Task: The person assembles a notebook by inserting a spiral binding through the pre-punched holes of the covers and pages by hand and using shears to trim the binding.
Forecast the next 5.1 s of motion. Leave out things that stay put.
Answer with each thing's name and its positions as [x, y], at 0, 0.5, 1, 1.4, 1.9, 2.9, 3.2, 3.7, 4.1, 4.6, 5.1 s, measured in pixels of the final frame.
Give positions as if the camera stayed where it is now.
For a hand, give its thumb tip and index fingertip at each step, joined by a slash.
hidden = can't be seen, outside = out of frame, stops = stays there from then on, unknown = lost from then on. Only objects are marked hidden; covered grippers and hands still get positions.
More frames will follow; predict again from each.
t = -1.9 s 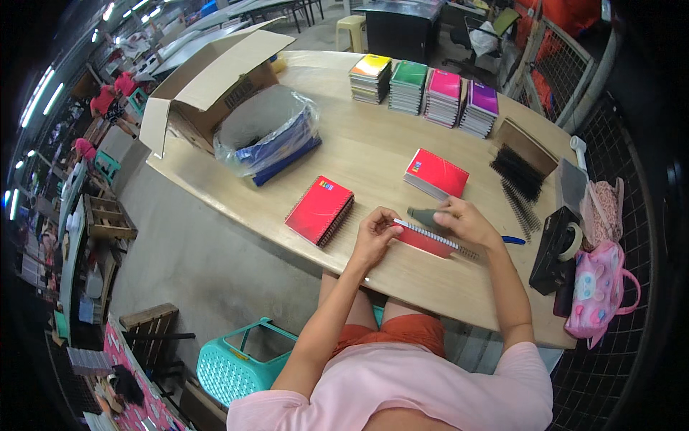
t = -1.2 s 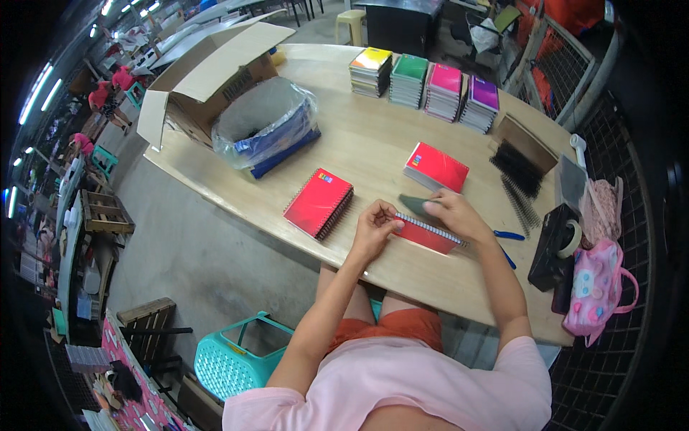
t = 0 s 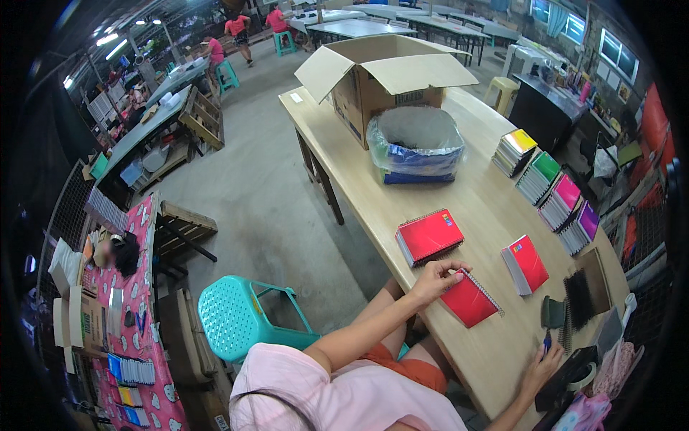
red notebook: [469, 300] [477, 300] [470, 302] [463, 307] [460, 305] [478, 277] [467, 290] [459, 303] [460, 305] [451, 308] [454, 301]
blue-handled shears: [547, 343] [527, 290] [508, 281] [509, 286] [501, 287] [519, 281] [517, 278] [506, 280] [502, 284] [504, 283] [489, 289]
black spiral coil: [482, 291] [491, 293] [477, 284] [477, 302] [475, 301] [493, 273] [477, 288] [470, 302] [472, 304] [467, 305] [470, 298]
left hand: [465, 277]/[470, 270] [474, 280]/[480, 266] [467, 281]/[472, 258] [466, 280]/[468, 251] [465, 281]/[466, 247] [482, 278]/[484, 254] [471, 258]/[477, 248] [466, 273]/[479, 260] [468, 279]/[479, 266] [464, 274]/[469, 259] [466, 273]/[471, 261]
right hand: [543, 349]/[555, 340] [508, 300]/[526, 280] [483, 294]/[496, 275] [496, 293]/[500, 273] [486, 300]/[491, 280] [489, 287]/[503, 268] [490, 291]/[507, 273] [488, 293]/[507, 271] [488, 293]/[503, 278] [495, 288]/[505, 264] [480, 302]/[487, 285]

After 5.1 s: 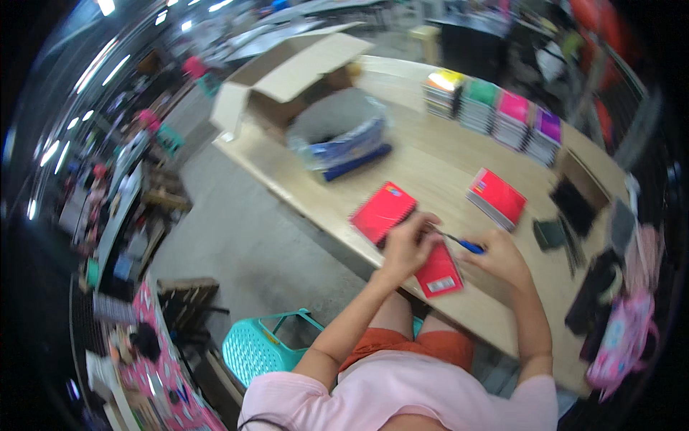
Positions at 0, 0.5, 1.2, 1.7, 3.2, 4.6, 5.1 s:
red notebook: [435, 267] [333, 111] [341, 121] [355, 111] [381, 205] [353, 233] [353, 233]
red notebook: [497, 195] [497, 195] [497, 195] [497, 195] [497, 195] [500, 189] [514, 191]
blue-handled shears: [463, 244] [510, 231] [505, 252] [509, 252] [522, 275] stops
left hand: [437, 236]/[436, 222] [323, 90]/[318, 89] [321, 111]/[316, 113] [337, 101]/[338, 98] [365, 191]/[367, 178] [485, 180]/[477, 177] [503, 180]/[496, 170]
right hand: [464, 258]/[465, 238] [509, 238]/[506, 216] [503, 262]/[503, 242] [506, 264]/[512, 238] [496, 263]/[494, 249] [556, 242]/[559, 240] [573, 238]/[579, 235]

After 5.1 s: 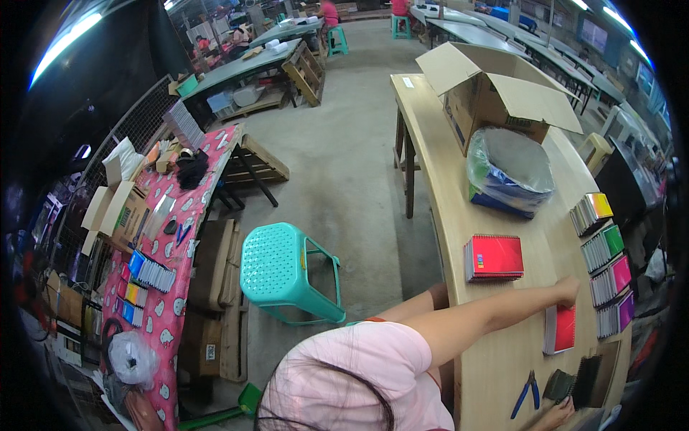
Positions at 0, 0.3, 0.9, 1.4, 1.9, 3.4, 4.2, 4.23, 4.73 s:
red notebook: [564, 324] [561, 301] [523, 340] [523, 350] [522, 349] [522, 341] [518, 321] [517, 316] [516, 323]
black spiral coil: hidden hidden hidden hidden hidden [567, 397] [529, 358] [530, 350] [535, 356]
left hand: [566, 310]/[568, 297] [564, 283]/[572, 269] [512, 328]/[528, 321] [517, 340]/[529, 334] [519, 342]/[526, 335] [518, 332]/[524, 327] [511, 323]/[518, 318] [510, 314]/[516, 310] [513, 314]/[516, 311]
right hand: [563, 398]/[567, 401] [559, 392]/[566, 393] [537, 354]/[541, 342] [542, 361]/[535, 354] [539, 360]/[533, 354] [569, 400]/[570, 405] [538, 350]/[541, 343] [538, 346]/[541, 339] [537, 354]/[538, 347]

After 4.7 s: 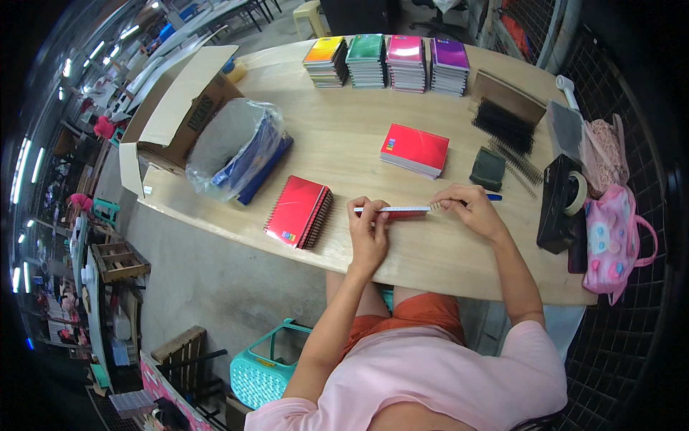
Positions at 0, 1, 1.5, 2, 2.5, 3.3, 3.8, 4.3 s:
dark green rubber pad: [488, 169] [488, 169] [488, 169] [488, 169] [483, 167] [437, 203] [437, 209] [449, 201]
black spiral coil: [447, 205] [436, 208] [429, 207] [419, 207] [447, 205] [451, 233] stops
left hand: [386, 211]/[384, 207] [384, 210]/[385, 204] [384, 208]/[384, 204] [382, 206]/[382, 202] [390, 210]/[383, 201] [396, 215]/[380, 205] [398, 217]/[383, 203] [404, 221]/[387, 209]
right hand: [445, 201]/[438, 198] [428, 210]/[430, 198] [423, 210]/[425, 200] [410, 211]/[414, 199] [467, 178]/[471, 148] [428, 204]/[422, 201] [430, 210]/[425, 206] [459, 195]/[446, 200]

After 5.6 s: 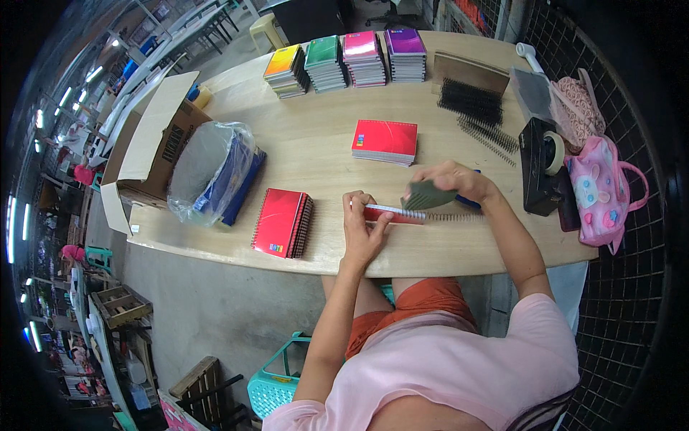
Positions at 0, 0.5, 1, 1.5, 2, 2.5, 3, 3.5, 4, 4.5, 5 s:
red notebook: [394, 215] [393, 212] [397, 214] [401, 218] [404, 218] [393, 213] [387, 225] [385, 240] [383, 241] [371, 212] [390, 250]
blue-handled shears: [467, 193] [467, 193] [467, 193] [467, 193] [467, 193] [467, 193] [449, 176] [370, 208] [374, 210] [417, 193] [408, 221]
dark green rubber pad: [427, 195] [413, 187] [402, 186] [385, 201] [378, 196] [467, 156] stops
black spiral coil: [439, 217] [429, 211] [425, 209] [419, 218] [413, 212] [396, 194] [394, 205] [391, 222] [389, 223] [380, 201] [392, 225]
left hand: [392, 212]/[371, 203] [368, 205]/[359, 198] [369, 208]/[366, 203] [373, 211]/[364, 200] [375, 210]/[363, 200] [365, 208]/[368, 196] [356, 215]/[361, 207] [357, 222]/[360, 217] [359, 225]/[361, 217] [371, 245]/[373, 229] [378, 224]/[367, 208]
right hand: [428, 188]/[417, 196] [415, 182]/[407, 190] [407, 183]/[400, 185] [389, 194]/[392, 194] [384, 189]/[386, 191] [459, 177]/[462, 156] [453, 184]/[458, 162] [396, 212]/[377, 192] [394, 216]/[381, 196] [421, 191]/[413, 184] [402, 235]/[404, 212]

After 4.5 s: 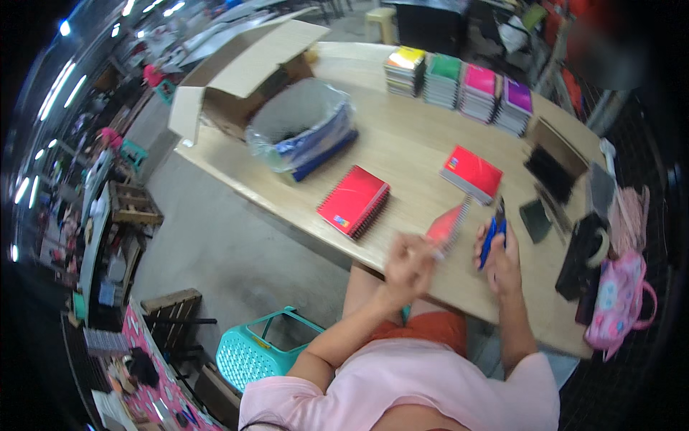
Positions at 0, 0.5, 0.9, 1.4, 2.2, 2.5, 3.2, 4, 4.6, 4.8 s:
red notebook: [446, 228] [445, 269] [449, 268] [429, 259] [427, 266] [422, 267] [429, 255] [349, 144] [355, 195] [354, 195]
blue-handled shears: [494, 230] [470, 262] [471, 259] [471, 230] [447, 228] [455, 220] [450, 233] [487, 242] stops
black spiral coil: [458, 223] [457, 248] [456, 248] [440, 253] [437, 262] [435, 258] [444, 247] [352, 130] [338, 186] [336, 187]
left hand: [431, 257]/[442, 243] [447, 242]/[445, 224] [445, 249]/[450, 234] [422, 236]/[419, 214] [419, 239]/[420, 214] [419, 235]/[416, 214] [421, 228]/[416, 207] [316, 143]/[318, 133] [352, 233]/[357, 223] [353, 234]/[358, 222]
right hand: [494, 230]/[487, 221] [458, 261]/[471, 242] [456, 252]/[471, 233] [461, 238]/[472, 211] [450, 232]/[456, 217] [457, 223]/[451, 194] [448, 246]/[445, 217] [483, 256]/[493, 232] stops

